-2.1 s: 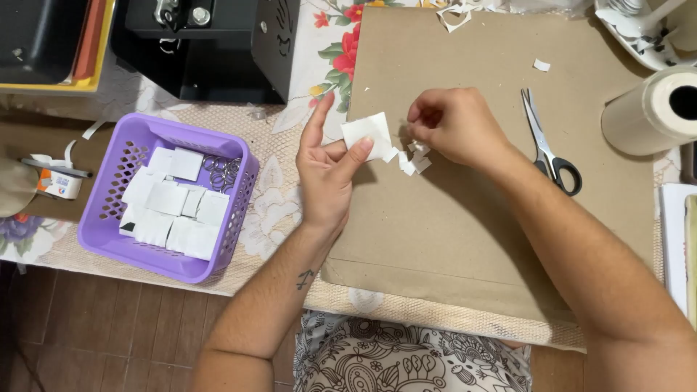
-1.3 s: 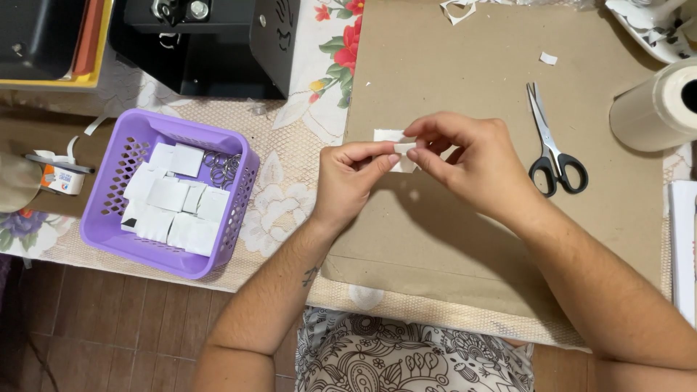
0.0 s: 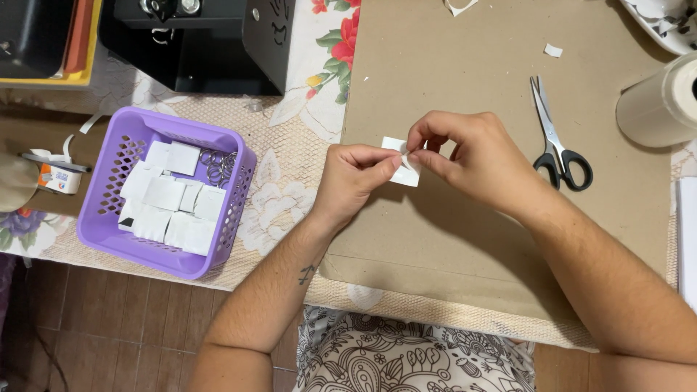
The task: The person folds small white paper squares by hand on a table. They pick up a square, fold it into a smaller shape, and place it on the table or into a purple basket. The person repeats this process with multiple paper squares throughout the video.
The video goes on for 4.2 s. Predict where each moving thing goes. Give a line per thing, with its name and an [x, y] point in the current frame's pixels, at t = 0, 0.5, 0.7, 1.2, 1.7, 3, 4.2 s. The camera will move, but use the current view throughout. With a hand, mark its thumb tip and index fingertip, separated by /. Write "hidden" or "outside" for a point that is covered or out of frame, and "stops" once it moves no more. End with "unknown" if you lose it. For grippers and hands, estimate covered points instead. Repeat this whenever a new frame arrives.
large white paper square: [401, 161] [400, 163] [403, 165] [403, 166] [403, 165] [408, 161] [417, 175]
left hand: [402, 161]/[404, 150] [403, 162]/[405, 152] [406, 163]/[408, 154] [404, 164]/[408, 154] [408, 165]/[409, 156] [408, 164]/[410, 156] [418, 179]/[421, 159]
right hand: [420, 158]/[414, 151] [424, 145]/[417, 161] [421, 147]/[415, 163] [418, 164]/[416, 165] [414, 167]/[423, 167] [427, 166]/[447, 117] [442, 160]/[447, 157]

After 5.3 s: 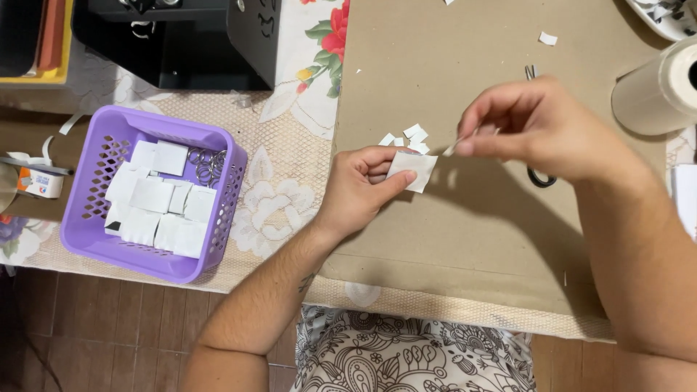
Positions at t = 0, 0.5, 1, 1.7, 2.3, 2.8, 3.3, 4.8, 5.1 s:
large white paper square: [412, 171] [408, 173] [406, 171] [401, 179] [412, 183] [397, 173] [404, 157] [421, 154] [414, 151]
left hand: [413, 174]/[415, 152] [413, 176]/[417, 152] [411, 173]/[415, 152] [414, 180]/[416, 166] [400, 183]/[409, 168] [413, 176]/[406, 140] [406, 165]/[400, 147] [403, 157]/[402, 149] [400, 152]/[403, 152]
right hand: [462, 151]/[461, 145] [421, 165]/[428, 160] [417, 159]/[424, 156] [432, 168]/[434, 168] [441, 169]/[431, 170] [418, 172]/[423, 162] [424, 159]/[425, 156] [438, 146]/[438, 148] [439, 139]/[433, 140]

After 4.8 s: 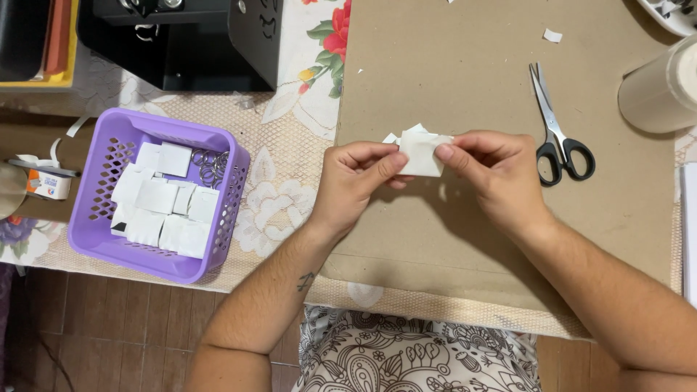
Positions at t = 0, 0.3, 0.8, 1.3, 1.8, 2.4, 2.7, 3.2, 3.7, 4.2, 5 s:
large white paper square: [423, 155] [415, 151] [418, 161] [424, 146] [420, 149] [442, 102] [409, 28] [388, 16] stops
small white paper rectangle: [390, 139] [390, 139] [390, 139] [390, 139] [390, 139] [390, 139] [390, 139] [390, 139] [390, 139] [388, 141] [432, 172]
left hand: [404, 157]/[403, 150] [401, 152]/[404, 153] [407, 159]/[408, 163] [400, 151]/[401, 153] [398, 149]/[397, 144] [367, 123]/[385, 118] [376, 128]/[391, 134] [386, 140]/[397, 139] [364, 124]/[365, 111] [385, 151]/[379, 137] [428, 186]/[427, 162]
right hand: [439, 146]/[439, 148] [441, 140]/[435, 140] [427, 163]/[429, 164] [435, 149]/[438, 154] [423, 150]/[427, 153] [455, 105]/[459, 111] [416, 27]/[419, 32] [404, 16]/outside [456, 82]/[465, 71] [436, 167]/[433, 157] [429, 178]/[429, 156]

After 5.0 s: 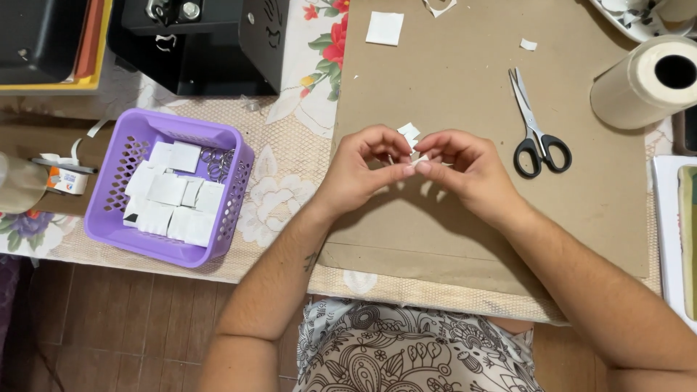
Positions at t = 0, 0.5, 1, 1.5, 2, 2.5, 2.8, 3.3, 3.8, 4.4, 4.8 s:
small white paper rectangle: [418, 161] [425, 160] [426, 163] [421, 170] [420, 165] [418, 168] [420, 170] [421, 170] [421, 176] stops
left hand: [414, 173]/[413, 151] [414, 165]/[418, 159] [412, 169]/[417, 162] [415, 176]/[420, 167] [410, 163]/[412, 158] [402, 153]/[402, 151] [414, 166]/[410, 158] [412, 173]/[419, 173] stops
right hand: [416, 167]/[416, 148] [431, 158]/[435, 149] [429, 163]/[431, 154] [427, 167]/[424, 160] [428, 154]/[434, 145] [425, 177]/[426, 165] [423, 178]/[422, 169] [439, 163]/[446, 151] [426, 174]/[425, 172] stops

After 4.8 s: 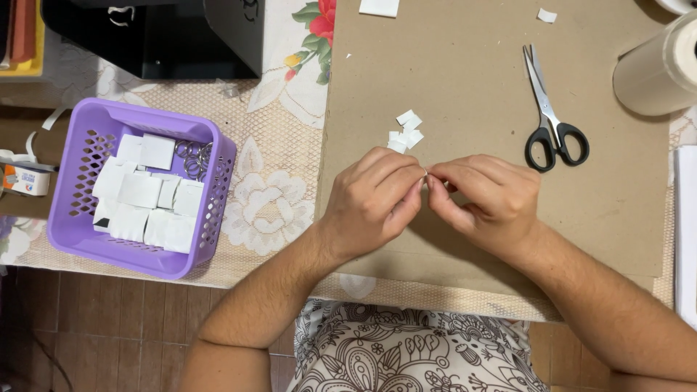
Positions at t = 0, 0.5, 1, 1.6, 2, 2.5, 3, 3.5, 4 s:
right hand: [431, 172]/[429, 174] [431, 173]/[431, 176] [443, 164]/[445, 169] [436, 170]/[435, 170] [456, 143]/[456, 148] [454, 151]/[442, 141] [443, 174]/[441, 169] [429, 177]/[440, 171] [429, 183]/[431, 169]

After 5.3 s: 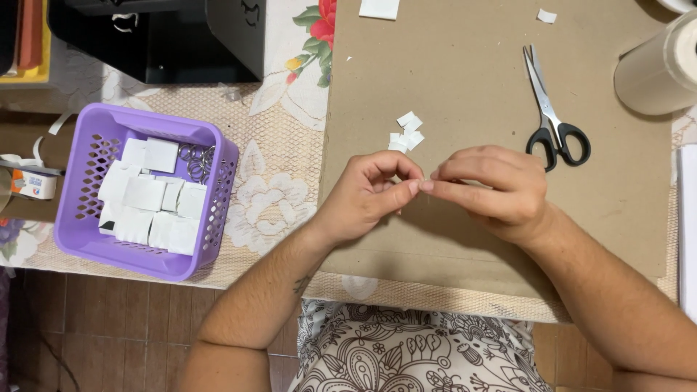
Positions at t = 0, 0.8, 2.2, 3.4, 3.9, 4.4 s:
curled white backing paper scrap: hidden [473, 141] [526, 17] stops
left hand: [415, 188]/[424, 186] [399, 169]/[401, 170] [114, 178]/[115, 175] [172, 225]/[171, 210] [180, 239]/[178, 217] [175, 238]/[165, 231]
right hand: [448, 183]/[428, 188] [476, 159]/[484, 148] unknown

